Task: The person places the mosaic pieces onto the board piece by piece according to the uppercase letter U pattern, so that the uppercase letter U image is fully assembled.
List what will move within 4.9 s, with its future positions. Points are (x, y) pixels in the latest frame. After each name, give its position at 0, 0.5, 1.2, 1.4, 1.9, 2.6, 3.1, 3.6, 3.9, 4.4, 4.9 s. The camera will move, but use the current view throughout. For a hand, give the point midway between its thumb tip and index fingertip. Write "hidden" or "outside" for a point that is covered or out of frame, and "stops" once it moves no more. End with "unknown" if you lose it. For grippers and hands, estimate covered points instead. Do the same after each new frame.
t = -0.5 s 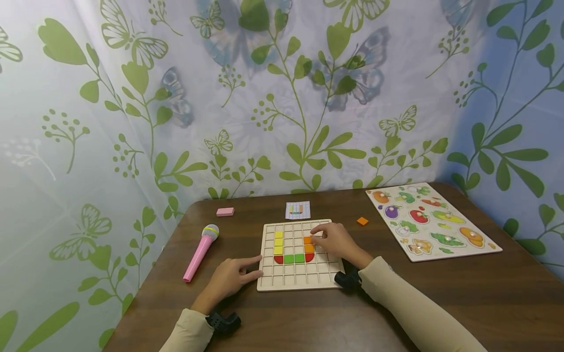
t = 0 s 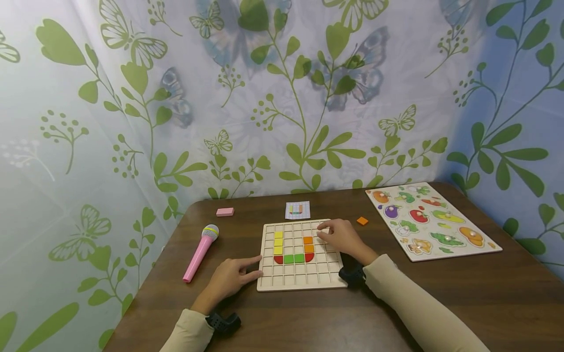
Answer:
orange square mosaic tile: (362, 221) (362, 221) (362, 221) (362, 220) (361, 221) (360, 220) (355, 219) (340, 221) (329, 222) (318, 228) (309, 229)
right hand: (321, 233) (340, 226) (364, 220) (367, 220) (367, 222) (366, 221) (360, 220) (345, 221) (333, 223) (321, 229) (313, 231)

